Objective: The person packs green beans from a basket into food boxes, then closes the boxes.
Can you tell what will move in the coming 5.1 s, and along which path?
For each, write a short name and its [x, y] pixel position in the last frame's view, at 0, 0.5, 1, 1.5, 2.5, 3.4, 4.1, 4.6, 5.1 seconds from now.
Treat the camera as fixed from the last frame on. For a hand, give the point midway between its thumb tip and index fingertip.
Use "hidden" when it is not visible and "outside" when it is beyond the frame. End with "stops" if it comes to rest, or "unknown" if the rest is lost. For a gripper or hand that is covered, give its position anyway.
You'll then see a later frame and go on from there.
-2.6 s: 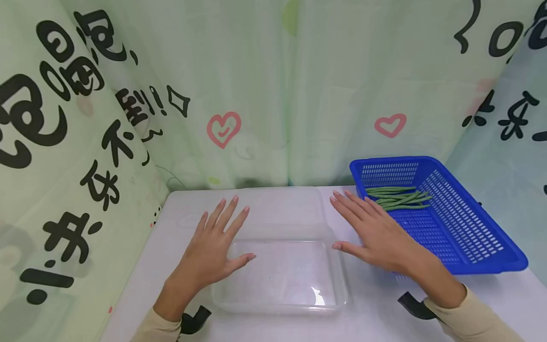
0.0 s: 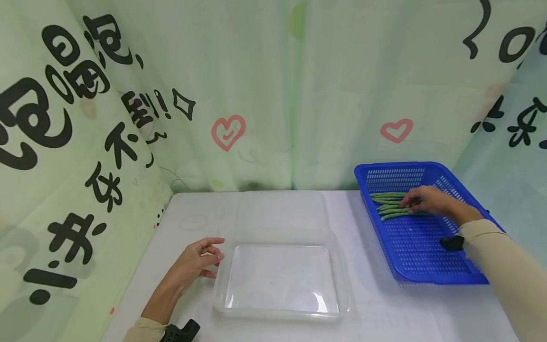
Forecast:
green bean: [405, 204] [406, 200] [396, 196] [373, 204] [308, 254] [288, 294] stops
right hand: [407, 210] [411, 202] [403, 199] [380, 206] [319, 254] [334, 237] [366, 210] [384, 203] [395, 202]

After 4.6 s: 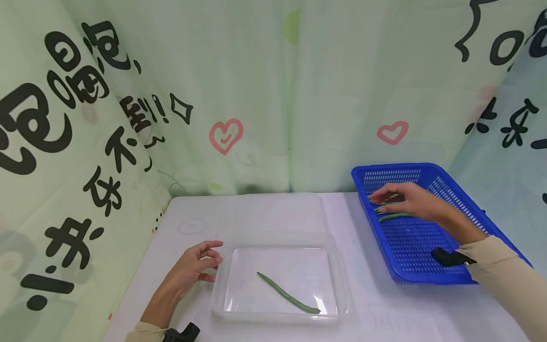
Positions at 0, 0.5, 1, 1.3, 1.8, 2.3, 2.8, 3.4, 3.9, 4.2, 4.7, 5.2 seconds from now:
green bean: hidden hidden hidden hidden [402, 214] [404, 216] [405, 211] [400, 202] [380, 203] [367, 206] [339, 220] [314, 234]
right hand: [381, 204] [393, 203] [400, 206] [404, 207] [405, 212] [406, 215] [406, 212] [399, 202] [382, 204] [369, 207] [341, 220] [314, 235]

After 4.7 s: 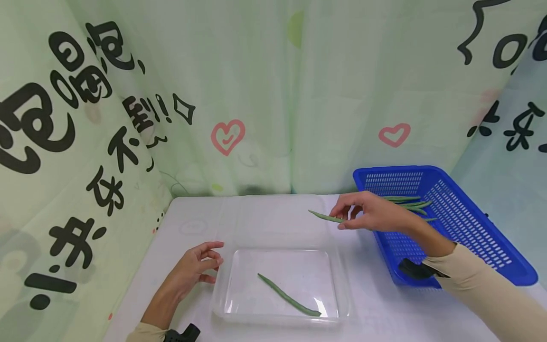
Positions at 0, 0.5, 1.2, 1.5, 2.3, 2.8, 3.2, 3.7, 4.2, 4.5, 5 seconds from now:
green bean: [340, 221] [314, 236] [301, 273] stops
green bean: [426, 219] [426, 219] [426, 219] [426, 219] [426, 219] [426, 219] [426, 219] [426, 219] [407, 220] stops
right hand: [342, 223] [315, 237] [336, 223] [354, 215] [382, 205] [394, 205] [402, 206] [406, 212] [406, 217] stops

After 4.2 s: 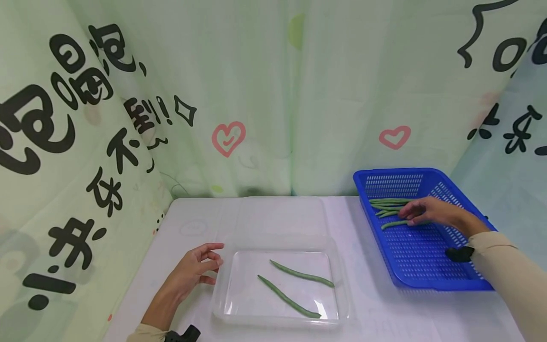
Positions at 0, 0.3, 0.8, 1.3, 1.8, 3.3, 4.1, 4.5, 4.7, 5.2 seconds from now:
green bean: [408, 222] [408, 223] [406, 220] [406, 214] [402, 208] [360, 218] [327, 238] [314, 251] [300, 300] [300, 300]
right hand: [407, 219] [407, 222] [406, 220] [406, 214] [404, 208] [362, 219] [330, 237] [318, 248] [319, 245] [345, 228]

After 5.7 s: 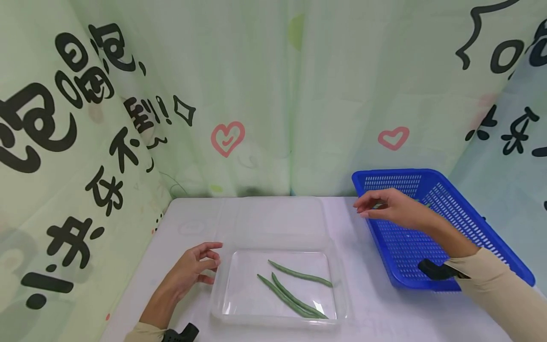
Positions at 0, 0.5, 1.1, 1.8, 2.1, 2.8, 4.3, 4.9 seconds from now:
green bean: hidden hidden hidden hidden [395, 210] [399, 213] [388, 205] [378, 207]
right hand: [364, 211] [378, 201] [386, 200] [392, 203] [395, 206] [400, 212] [388, 204] [379, 207]

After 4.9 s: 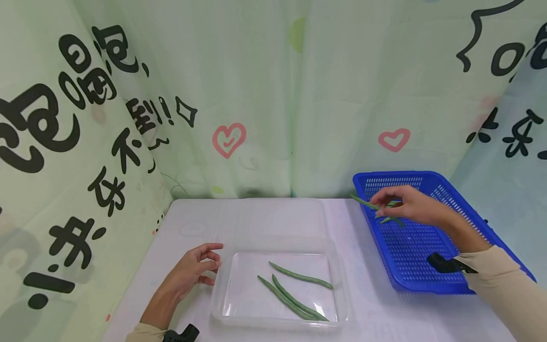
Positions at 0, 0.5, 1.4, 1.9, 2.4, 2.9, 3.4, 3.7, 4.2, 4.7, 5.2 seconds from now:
green bean: [379, 209] [362, 213] [334, 233] [312, 252] [307, 283] stops
right hand: [380, 209] [365, 213] [338, 234] [319, 242] [340, 226] [358, 211] [373, 207] [379, 203] [387, 201] [394, 204] [405, 210]

